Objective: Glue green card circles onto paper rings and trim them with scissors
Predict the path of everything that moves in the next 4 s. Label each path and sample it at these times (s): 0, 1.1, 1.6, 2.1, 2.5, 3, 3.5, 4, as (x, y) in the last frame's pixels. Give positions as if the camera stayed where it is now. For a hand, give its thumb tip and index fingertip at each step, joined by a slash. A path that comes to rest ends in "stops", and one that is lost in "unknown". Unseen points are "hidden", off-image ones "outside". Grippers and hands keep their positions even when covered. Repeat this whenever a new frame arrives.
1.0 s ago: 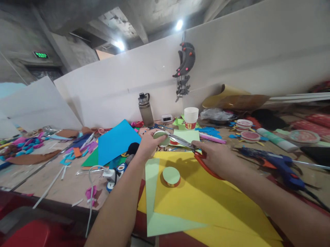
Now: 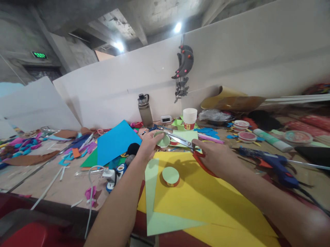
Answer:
red-handled scissors: (192, 147) (189, 149) (191, 149) (192, 147) (192, 147) (192, 147) (193, 148) (194, 154)
left hand: (167, 133)/(166, 136) (168, 136)/(166, 137) (167, 135)/(168, 135) (167, 136)/(167, 136) (168, 137)/(168, 137) (167, 137)/(168, 138) (167, 137)/(168, 137) (160, 133)/(164, 127)
right hand: (198, 151)/(192, 145) (194, 153)/(191, 147) (197, 153)/(193, 146) (195, 150)/(192, 144) (197, 151)/(194, 145) (199, 151)/(194, 147) (198, 151)/(194, 147) (186, 157)/(193, 163)

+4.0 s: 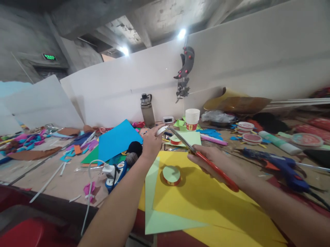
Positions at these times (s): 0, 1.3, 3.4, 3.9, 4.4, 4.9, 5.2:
left hand: (162, 131)/(166, 125) (165, 133)/(171, 126) (165, 129)/(163, 128) stops
right hand: (188, 154)/(195, 161) (186, 156)/(191, 162) (194, 151)/(192, 145) (196, 151)/(193, 146) (197, 152)/(194, 146) (198, 151)/(194, 146) (197, 150)/(194, 143)

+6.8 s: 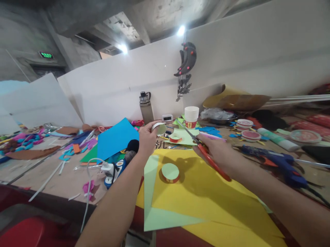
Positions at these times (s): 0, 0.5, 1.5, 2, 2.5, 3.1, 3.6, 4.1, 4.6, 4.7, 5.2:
red-handled scissors: (201, 146) (193, 149) (193, 150) (191, 151) (197, 145) (195, 150) (195, 150) (196, 161) stops
white paper ring with green circle: (159, 128) (163, 128) (164, 129) (164, 128) (162, 129) (157, 129) (164, 135) (166, 134) (170, 134) (173, 135) (180, 136)
red paper ring with green circle: (170, 173) (170, 173) (170, 173) (170, 173) (170, 173) (170, 173) (170, 173) (170, 173) (181, 146) (186, 141) (188, 139)
left hand: (159, 126)/(162, 123) (161, 128)/(164, 121) (163, 130)/(167, 122) (162, 129)/(164, 121) (162, 125)/(162, 123) (157, 124)/(156, 124) (167, 131)/(165, 130) (165, 129)/(166, 129) (166, 127)/(170, 129) (171, 128)/(174, 130) (184, 132)/(186, 131)
right hand: (195, 148)/(195, 148) (185, 153)/(191, 159) (185, 154)/(187, 158) (184, 158)/(189, 161) (187, 150)/(191, 153) (191, 154)/(193, 155) (197, 155)/(196, 151) (185, 164)/(180, 150) (182, 156)/(180, 139) (185, 150)/(187, 133) (187, 147)/(189, 130)

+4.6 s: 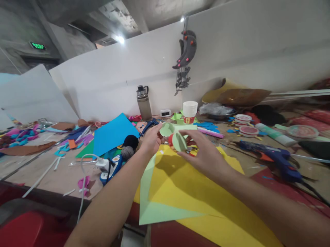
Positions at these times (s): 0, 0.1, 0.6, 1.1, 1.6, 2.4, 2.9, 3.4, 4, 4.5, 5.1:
white paper ring with green circle: (167, 130) (169, 130) (177, 131) (177, 130) (178, 132) (178, 132) (180, 132) (182, 131) (181, 132) (182, 132) (179, 129)
red paper ring with green circle: (177, 141) (183, 136) (185, 134) (186, 135) (187, 135) (187, 133) (187, 134) (188, 133) (188, 134) (189, 131) (184, 131)
left hand: (163, 123)/(166, 125) (167, 123)/(170, 125) (180, 127)/(183, 127) (181, 128)/(185, 127) (181, 129)/(187, 132) (178, 127)/(188, 130) (181, 128)/(187, 131) (183, 130)/(190, 132) (185, 132)/(190, 129) (182, 132)/(184, 126) (185, 133)/(183, 124)
right hand: (178, 151)/(177, 135) (181, 145)/(184, 128) (183, 143)/(186, 125) (184, 142)/(188, 126) (184, 140)/(189, 126) (183, 140)/(189, 126) (184, 142)/(189, 126) (185, 142)/(188, 126) (184, 142)/(187, 127) (191, 132)/(190, 126) (187, 140)/(189, 122)

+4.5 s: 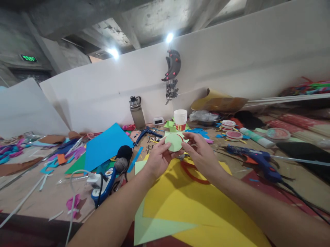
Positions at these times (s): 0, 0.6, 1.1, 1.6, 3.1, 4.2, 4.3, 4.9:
red-handled scissors: (183, 163) (183, 163) (183, 163) (183, 163) (181, 149) (181, 154) (181, 154) (181, 151)
white paper ring with green circle: (173, 143) (170, 139) (169, 142) (171, 159) (166, 164) stops
red paper ring with green circle: (180, 141) (175, 141) (177, 142) (184, 136) (151, 138) (156, 141) stops
left hand: (173, 142)/(176, 135) (176, 143)/(175, 133) (166, 135)/(171, 132) (179, 163)/(177, 154) (154, 133)/(152, 132) (162, 137)/(159, 136) stops
right hand: (182, 142)/(181, 136) (179, 149)/(180, 131) (178, 149)/(179, 136) (185, 146)/(186, 127) (180, 155)/(172, 139) (176, 155)/(171, 147) (177, 155)/(171, 147) (177, 154)/(172, 143)

